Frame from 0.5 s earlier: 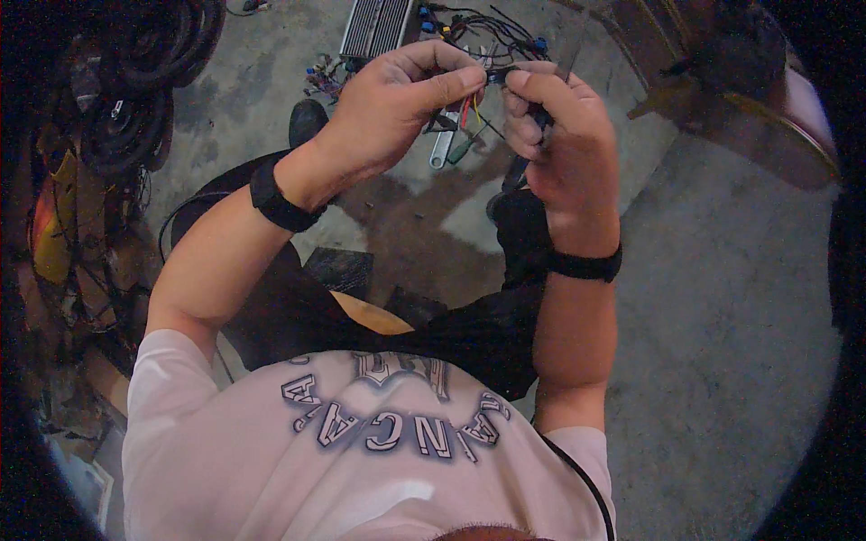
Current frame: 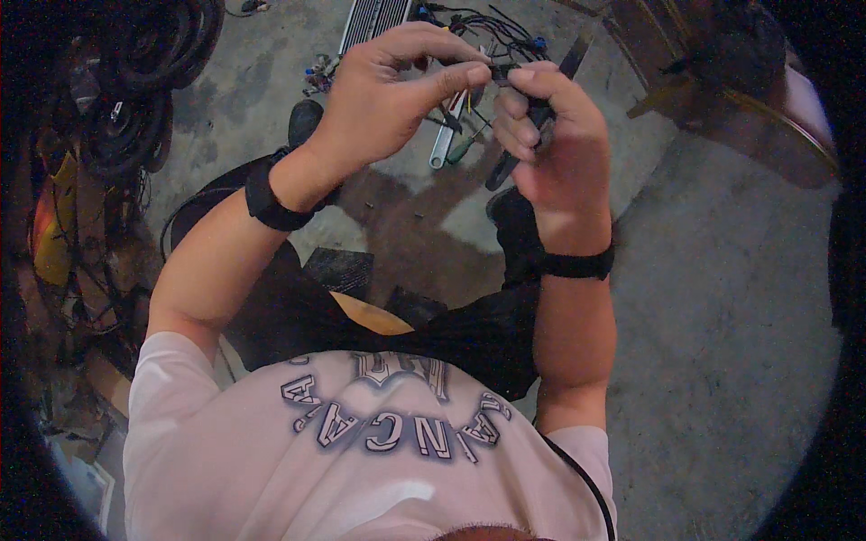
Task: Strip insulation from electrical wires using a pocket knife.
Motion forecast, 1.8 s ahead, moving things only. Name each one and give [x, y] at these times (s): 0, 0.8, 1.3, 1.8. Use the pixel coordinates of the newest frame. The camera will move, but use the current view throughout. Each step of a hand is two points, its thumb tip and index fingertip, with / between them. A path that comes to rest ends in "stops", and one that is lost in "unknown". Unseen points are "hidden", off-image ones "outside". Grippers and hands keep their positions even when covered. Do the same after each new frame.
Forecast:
right hand: [527, 69]/[529, 86] [516, 72]/[515, 79] [493, 79]/[486, 79] [478, 78]/[477, 77]

